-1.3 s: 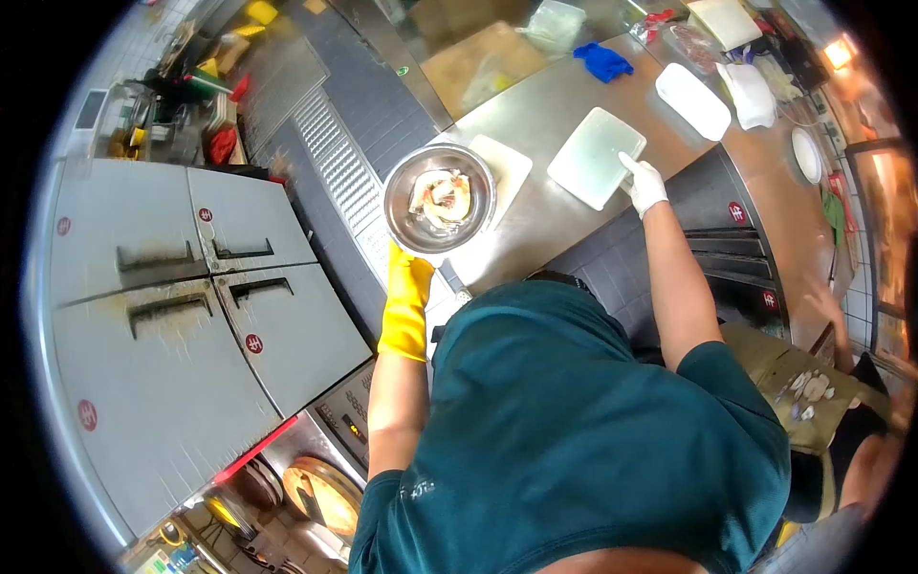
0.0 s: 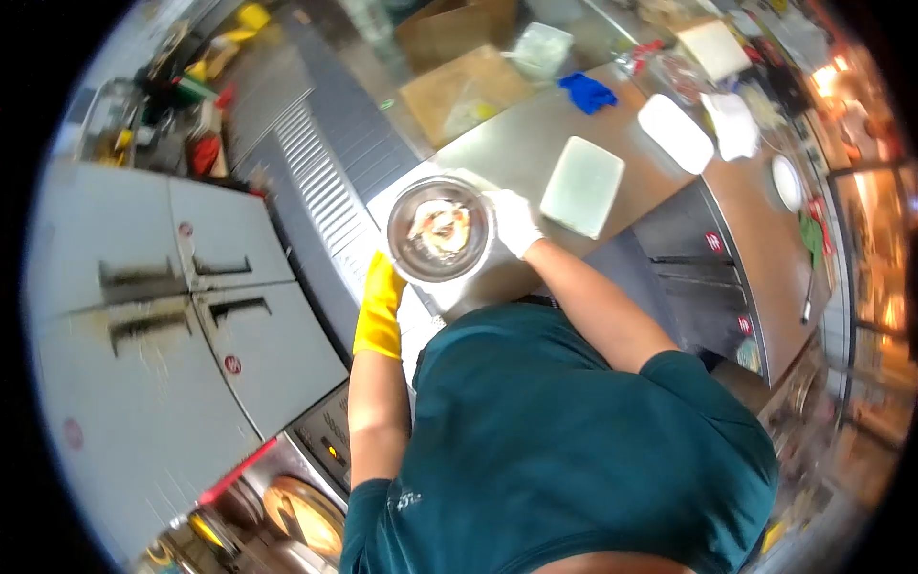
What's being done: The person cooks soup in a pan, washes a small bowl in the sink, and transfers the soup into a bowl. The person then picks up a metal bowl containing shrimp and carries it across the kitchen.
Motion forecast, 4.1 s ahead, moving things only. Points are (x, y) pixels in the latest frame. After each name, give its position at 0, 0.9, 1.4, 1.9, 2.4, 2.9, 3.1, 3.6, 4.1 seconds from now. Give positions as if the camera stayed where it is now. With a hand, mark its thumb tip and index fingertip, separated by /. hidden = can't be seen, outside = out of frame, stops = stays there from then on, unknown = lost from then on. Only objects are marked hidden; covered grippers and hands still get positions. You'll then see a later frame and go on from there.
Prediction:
metal bowl of shrimp stacked on a white container: (439, 230) (452, 240) (453, 244) (364, 295) (244, 374) (202, 384) (190, 375) (168, 352) (116, 297)
grey refrigerator door: (227, 232) (227, 232) (227, 232) (227, 232) (227, 232) (227, 232) (227, 232) (79, 271) (122, 136)
left hand: (386, 246)/(398, 237) (413, 273)/(426, 266) (421, 291)/(434, 275) (357, 346)/(361, 320) (256, 413)/(249, 387) (214, 424)/(212, 409) (196, 408)/(198, 398) (173, 374)/(179, 371) (122, 328)/(127, 322)
right hand: (479, 205)/(479, 202) (498, 210)/(493, 199) (501, 206)/(492, 183) (388, 253)/(379, 226) (235, 345)/(230, 325) (157, 332)/(159, 329) (131, 292)/(131, 292) (101, 292)/(112, 280) (132, 178)/(136, 176)

